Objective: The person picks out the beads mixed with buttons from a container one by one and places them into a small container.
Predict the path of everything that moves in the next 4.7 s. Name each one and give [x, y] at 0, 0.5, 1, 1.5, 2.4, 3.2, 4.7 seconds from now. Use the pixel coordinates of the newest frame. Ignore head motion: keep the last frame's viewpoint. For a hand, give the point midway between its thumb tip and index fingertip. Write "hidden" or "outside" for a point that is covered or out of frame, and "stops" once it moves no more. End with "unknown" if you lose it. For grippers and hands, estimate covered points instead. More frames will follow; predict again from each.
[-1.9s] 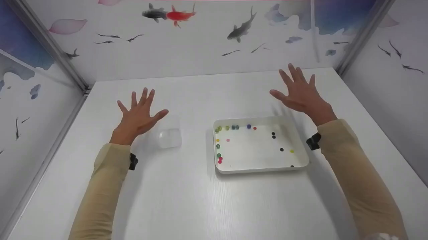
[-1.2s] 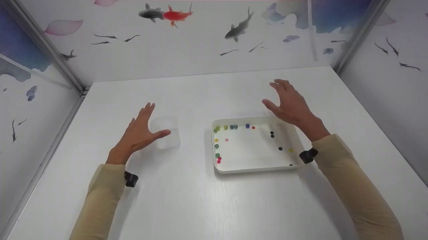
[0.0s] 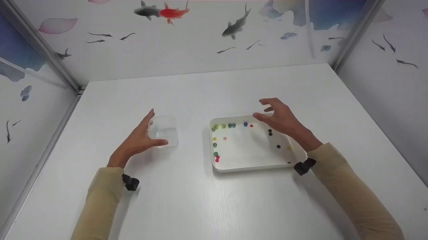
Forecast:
right hand: [259, 110] [258, 113] [256, 120] [252, 123] [250, 125] stops

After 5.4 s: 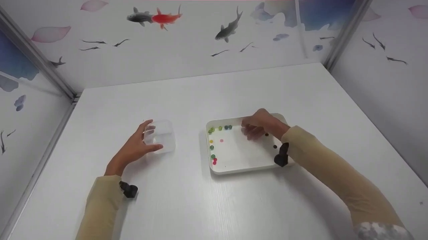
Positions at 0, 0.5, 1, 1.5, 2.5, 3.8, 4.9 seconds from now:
blue glass bead: hidden hidden [240, 112] [230, 109] [192, 114] [166, 122] hidden
right hand: [247, 128] [247, 120] [244, 113] [234, 111] [197, 117] [170, 124] [167, 130]

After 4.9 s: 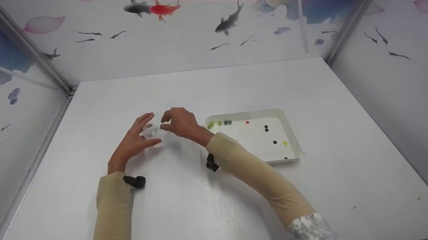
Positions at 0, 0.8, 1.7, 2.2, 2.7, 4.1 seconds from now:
right hand: [166, 125] [182, 114] [215, 113] [226, 117] [233, 120] [233, 124]

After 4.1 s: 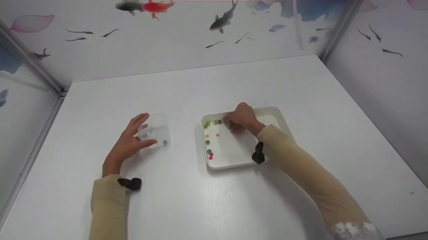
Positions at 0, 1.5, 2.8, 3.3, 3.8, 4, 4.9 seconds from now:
teal glass bead: hidden [223, 112] [172, 114] [154, 114] [150, 114] [151, 119] [157, 134]
right hand: [230, 122] [228, 114] [177, 116] [160, 115] [156, 116] [157, 121] [157, 120]

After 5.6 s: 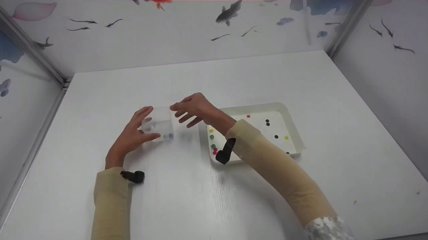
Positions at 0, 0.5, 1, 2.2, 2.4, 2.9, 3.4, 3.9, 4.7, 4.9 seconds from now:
dark blue glass bead: [224, 116] [224, 116] [224, 116] [224, 116] [224, 116] [224, 117] hidden hidden [221, 109] [218, 107]
right hand: [177, 110] [195, 108] [211, 107] [228, 113] [228, 115] [227, 117] [228, 117] [229, 117] [226, 111] [223, 110]

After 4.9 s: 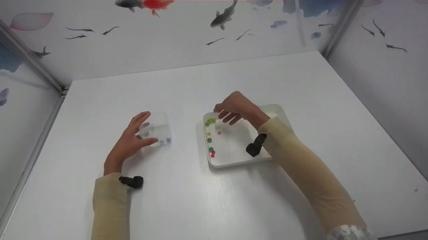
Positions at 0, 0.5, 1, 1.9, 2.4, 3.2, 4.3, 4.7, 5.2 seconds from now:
dark blue glass bead: [214, 111] [202, 110] [181, 113] [153, 123] [159, 133] [159, 133] hidden hidden hidden
right hand: [220, 113] [206, 111] [185, 115] [158, 124] [157, 121] [166, 115] [196, 124] [207, 129] [212, 134]

